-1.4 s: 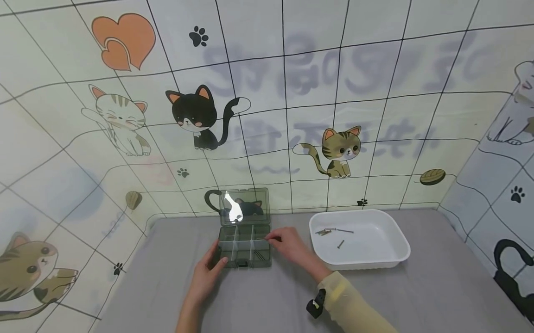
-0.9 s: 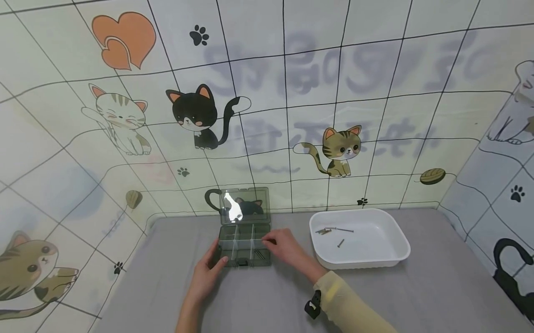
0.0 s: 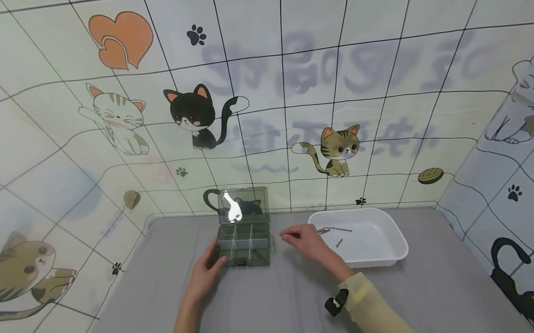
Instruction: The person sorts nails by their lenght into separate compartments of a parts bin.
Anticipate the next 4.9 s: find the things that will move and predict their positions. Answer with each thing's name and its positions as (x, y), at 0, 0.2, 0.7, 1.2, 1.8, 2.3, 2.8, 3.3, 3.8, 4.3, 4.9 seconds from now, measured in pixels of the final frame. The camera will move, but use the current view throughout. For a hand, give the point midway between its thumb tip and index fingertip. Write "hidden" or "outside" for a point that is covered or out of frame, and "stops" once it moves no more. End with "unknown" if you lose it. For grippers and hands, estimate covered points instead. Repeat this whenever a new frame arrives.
right hand: (285, 237) (293, 234) (315, 230) (330, 226) (340, 224) (349, 223) (352, 227) (352, 230) (351, 232) (351, 233) (350, 237)

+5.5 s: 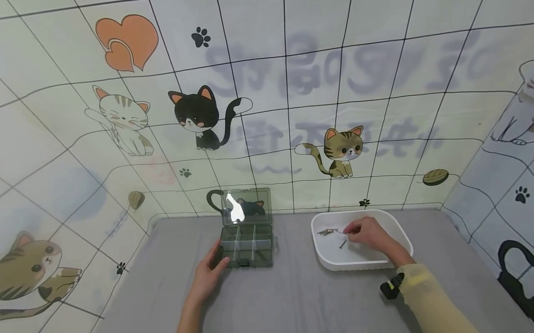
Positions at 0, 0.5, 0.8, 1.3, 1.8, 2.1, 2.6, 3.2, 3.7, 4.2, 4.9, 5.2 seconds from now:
long dark nail: (345, 233) (338, 231) (328, 231) (311, 234) (292, 240) (285, 241) (274, 241) (264, 246) (264, 253) (264, 253) hidden hidden
right hand: (352, 237) (344, 233) (336, 235) (318, 237) (300, 242) (292, 243) (282, 243) (271, 247) (271, 246) (281, 245) (317, 234) (330, 231)

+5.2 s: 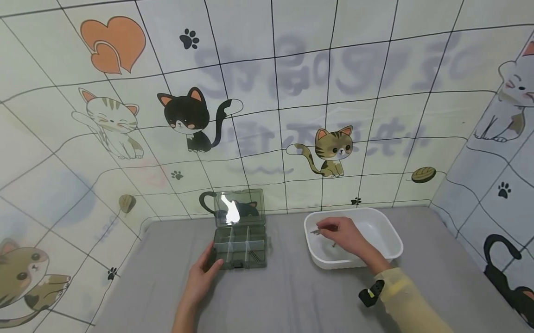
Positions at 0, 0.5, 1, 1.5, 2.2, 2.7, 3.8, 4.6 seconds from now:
short brass screw nail: (334, 245) (334, 245) (335, 243) (333, 242) (332, 241) (328, 238) (305, 231) (279, 234)
right hand: (323, 230) (338, 238) (340, 244) (338, 245) (336, 245) (334, 240) (311, 234) (285, 237)

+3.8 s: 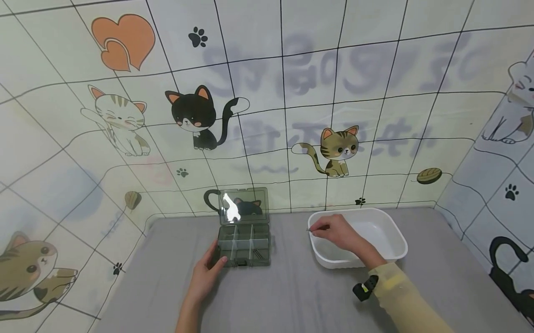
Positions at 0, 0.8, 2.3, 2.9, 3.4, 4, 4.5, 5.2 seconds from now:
short brass screw nail: (310, 230) (284, 233) (243, 246) (242, 257) stops
right hand: (315, 233) (289, 236) (246, 246) (249, 243) (276, 228) (314, 221) (325, 222) (333, 229)

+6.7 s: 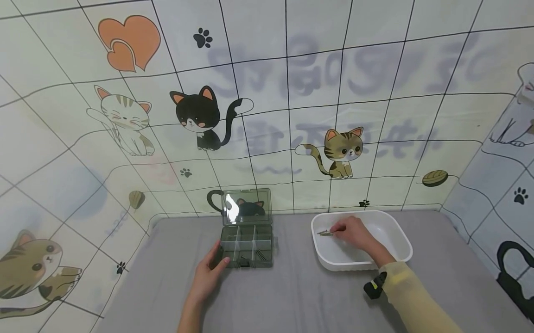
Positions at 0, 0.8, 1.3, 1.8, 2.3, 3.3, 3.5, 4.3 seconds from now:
short brass screw nail: (330, 231) (319, 230) (310, 231) (301, 231) (287, 234) (257, 240) (253, 242) (242, 246)
right hand: (336, 235) (325, 232) (316, 234) (307, 233) (293, 236) (263, 243) (257, 245) (247, 247)

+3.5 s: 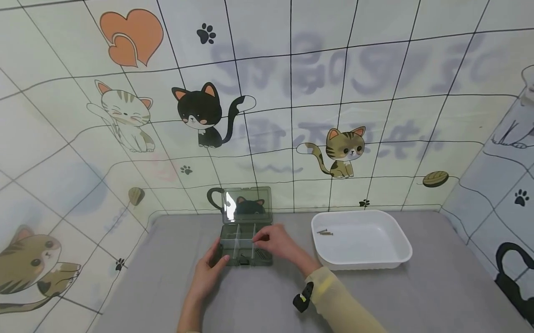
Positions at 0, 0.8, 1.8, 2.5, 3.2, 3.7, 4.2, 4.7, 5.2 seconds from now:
short brass screw nail: (253, 240) (242, 245) (244, 255) stops
right hand: (257, 244) (247, 245) (306, 225) (331, 225) (332, 234) (332, 238) (331, 237) stops

